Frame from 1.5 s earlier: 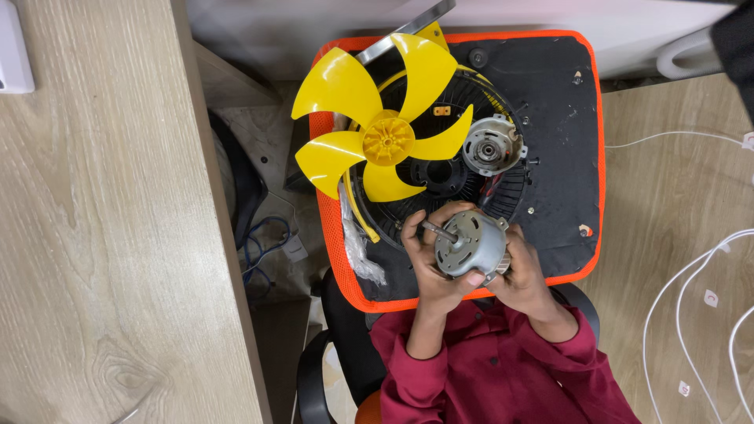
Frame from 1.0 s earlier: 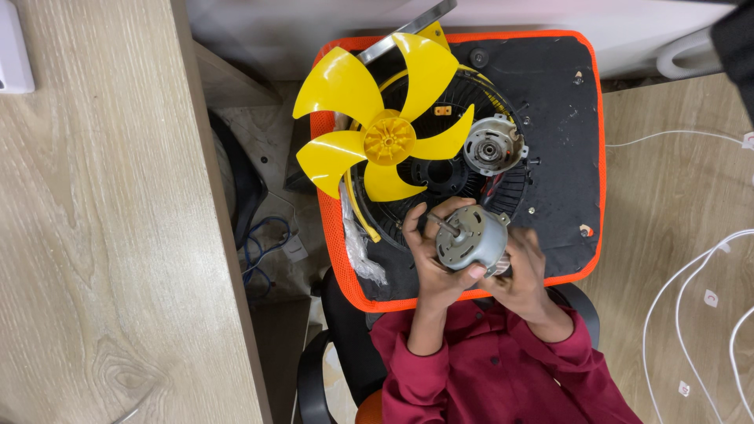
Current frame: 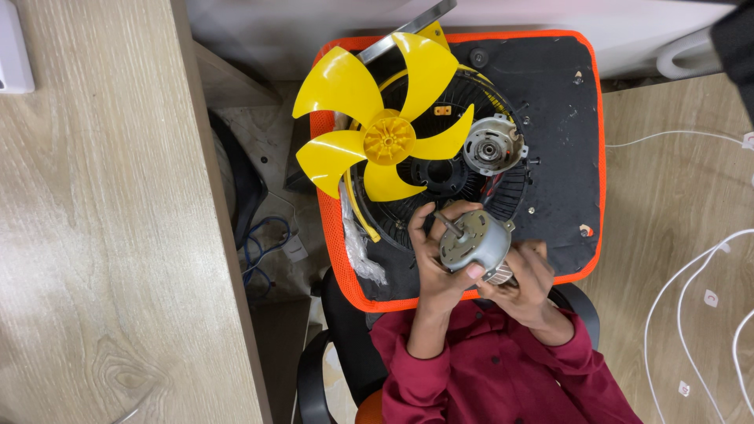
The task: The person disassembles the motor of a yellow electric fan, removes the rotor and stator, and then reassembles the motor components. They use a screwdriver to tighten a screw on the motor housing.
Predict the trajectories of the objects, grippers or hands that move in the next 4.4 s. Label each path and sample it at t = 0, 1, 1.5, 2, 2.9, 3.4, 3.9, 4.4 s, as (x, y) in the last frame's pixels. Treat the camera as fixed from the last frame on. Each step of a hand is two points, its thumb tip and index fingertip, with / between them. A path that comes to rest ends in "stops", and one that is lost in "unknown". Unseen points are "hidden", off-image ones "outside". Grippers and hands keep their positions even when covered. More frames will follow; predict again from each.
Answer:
grey motor housing with rotor and shaft: (476, 244) (505, 252) (490, 205) (462, 187) (470, 199) (470, 195) (488, 203) (495, 205)
left hand: (484, 263)/(433, 201) (526, 300)/(485, 213) (510, 228)/(451, 152) (471, 200)/(419, 146) (499, 233)/(434, 156) (492, 227)/(438, 152) (510, 244)/(462, 155) (518, 246)/(470, 156)
right hand: (476, 273)/(504, 248) (495, 267)/(499, 229) (499, 227)/(482, 203) (475, 217)/(486, 181) (495, 209)/(490, 182) (496, 223)/(498, 182) (505, 217)/(510, 193) (510, 229)/(497, 212)

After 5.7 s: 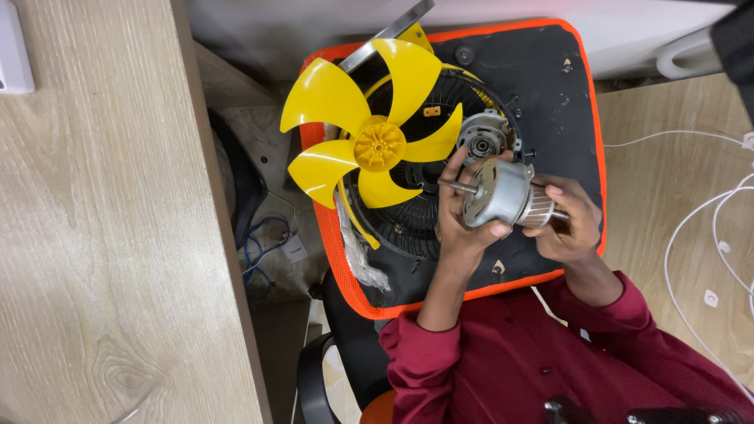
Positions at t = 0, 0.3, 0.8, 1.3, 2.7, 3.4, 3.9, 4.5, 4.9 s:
grey motor housing with rotor and shaft: (502, 196) (501, 187) (484, 167) (484, 171) (483, 167) (474, 158) (476, 168) (481, 163) (484, 167)
left hand: (509, 226)/(468, 147) (520, 219)/(473, 147) (498, 205)/(471, 135) (495, 214)/(471, 140) (502, 205)/(470, 136) (477, 160)/(466, 125) (493, 182)/(469, 137) (499, 182)/(475, 139) (500, 187)/(476, 141)
right hand: (519, 224)/(549, 182) (518, 209)/(547, 173) (504, 189)/(516, 155) (504, 185)/(516, 157) (498, 185)/(503, 154) (470, 200)/(496, 158) (485, 200)/(488, 170) (488, 204)/(499, 177) (498, 197)/(500, 175)

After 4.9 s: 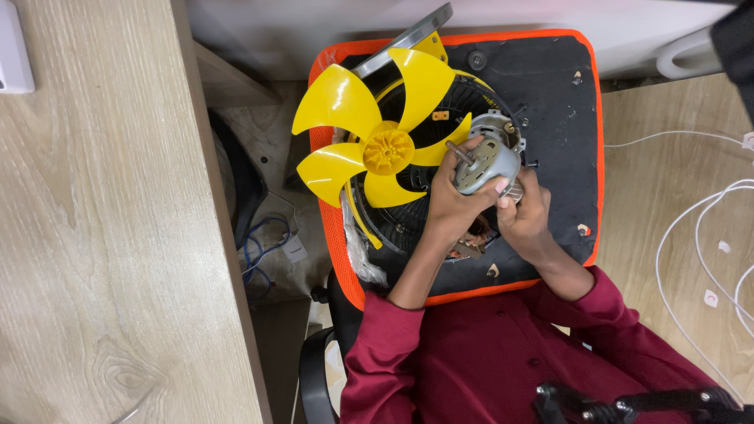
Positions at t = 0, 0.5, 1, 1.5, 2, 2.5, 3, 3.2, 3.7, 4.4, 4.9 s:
grey motor housing with rotor and shaft: (489, 167) (481, 168) (478, 168) (479, 172) (477, 175) (481, 177) (490, 181) (484, 180) (487, 173) (453, 174) (450, 176)
left hand: (505, 187)/(481, 141) (499, 181)/(474, 138) (496, 183)/(467, 139) (488, 176)/(471, 145) (485, 178)/(474, 150) (492, 180)/(482, 149) (501, 184)/(488, 153) (488, 178)/(482, 148) (498, 186)/(478, 143) (438, 179)/(444, 146) (434, 180)/(438, 148)
right hand: (503, 196)/(504, 175) (507, 188)/(500, 172) (516, 161)/(491, 194) (558, 193)/(521, 157) (536, 181)/(486, 161) (523, 187)/(489, 159) (563, 199)/(503, 150) (575, 173)/(519, 135) (489, 198)/(503, 169) (478, 257)/(474, 198) (468, 255)/(468, 198)

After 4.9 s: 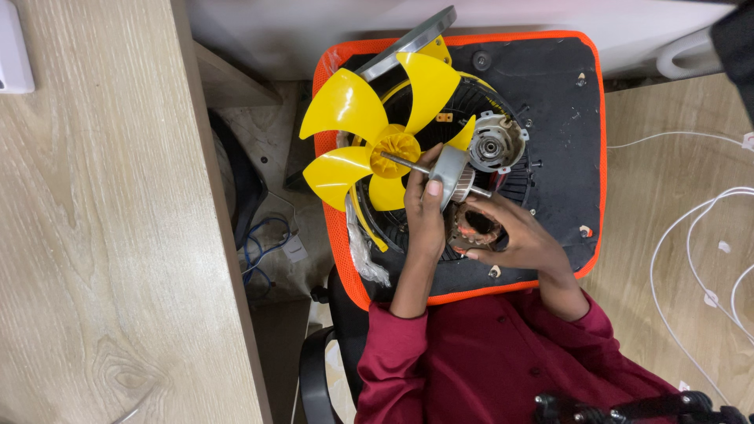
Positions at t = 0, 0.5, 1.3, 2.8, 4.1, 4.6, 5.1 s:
grey motor housing with rotor and shaft: (451, 177) (451, 178) (460, 182) (476, 188) stops
stator with copper windings: (476, 226) (521, 208) (519, 200) (513, 200) (507, 194) (510, 192) (505, 195)
left hand: (435, 181)/(439, 149) (437, 182)/(440, 150) (451, 187)/(449, 150) (471, 193)/(469, 157) (483, 197)/(471, 157) (488, 197)/(472, 158) (480, 194)/(474, 157)
right hand: (468, 256)/(469, 199) (563, 198)/(511, 176) (501, 230)/(537, 182) (490, 231)/(536, 171) (484, 226)/(526, 171) (492, 219)/(517, 158) (479, 222)/(522, 168)

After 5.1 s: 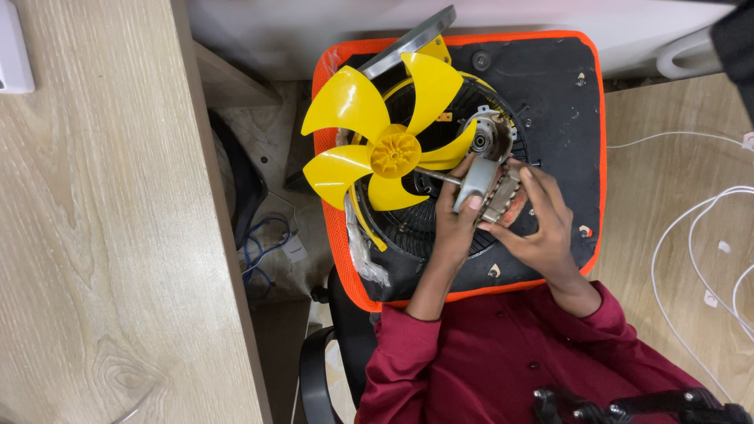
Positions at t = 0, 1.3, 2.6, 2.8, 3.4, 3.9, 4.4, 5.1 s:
grey motor housing with rotor and shaft: (476, 185) (468, 188) (469, 194) (463, 194) (479, 196) (471, 197) (484, 196) (482, 193)
left hand: (480, 193)/(474, 156) (435, 187)/(493, 168) (457, 188)/(485, 173) (449, 188)/(479, 171) (489, 206)/(468, 169) (463, 199)/(462, 168) (490, 206)/(477, 167) (480, 205)/(477, 165)
right hand: (479, 221)/(521, 167) (481, 239)/(534, 170) (499, 220)/(511, 181) (497, 249)/(505, 179) (486, 235)/(506, 175) (493, 237)/(532, 172) (493, 236)/(529, 172) (497, 230)/(522, 186)

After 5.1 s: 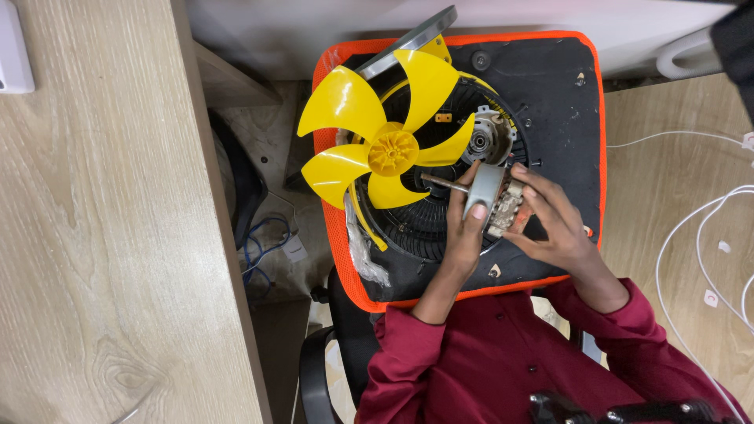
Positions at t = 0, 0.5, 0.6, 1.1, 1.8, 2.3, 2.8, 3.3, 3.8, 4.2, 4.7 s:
grey motor housing with rotor and shaft: (483, 193) (471, 189) (472, 191) (471, 202) (479, 203) (464, 196) (486, 193) (485, 201) (482, 187) stops
stator with copper windings: (509, 207) (498, 209) (499, 211) (503, 208) (511, 208) (496, 211) (503, 227) (480, 231) (486, 216) stops
left hand: (480, 205)/(478, 165) (450, 196)/(492, 173) (454, 200)/(482, 170) (466, 219)/(466, 173) (486, 225)/(468, 174) (446, 205)/(478, 176) (448, 199)/(493, 182) (422, 209)/(462, 182) (429, 206)/(465, 176) (424, 204)/(467, 174) (428, 200)/(472, 173)
right hand: (497, 231)/(522, 186) (488, 237)/(525, 185) (492, 238)/(526, 191) (495, 240)/(522, 180) (508, 240)/(524, 178) (491, 253)/(541, 186) (473, 254)/(537, 197) (525, 288)/(539, 197) (548, 202)/(502, 164) (533, 194)/(505, 166) (537, 197)/(510, 169)

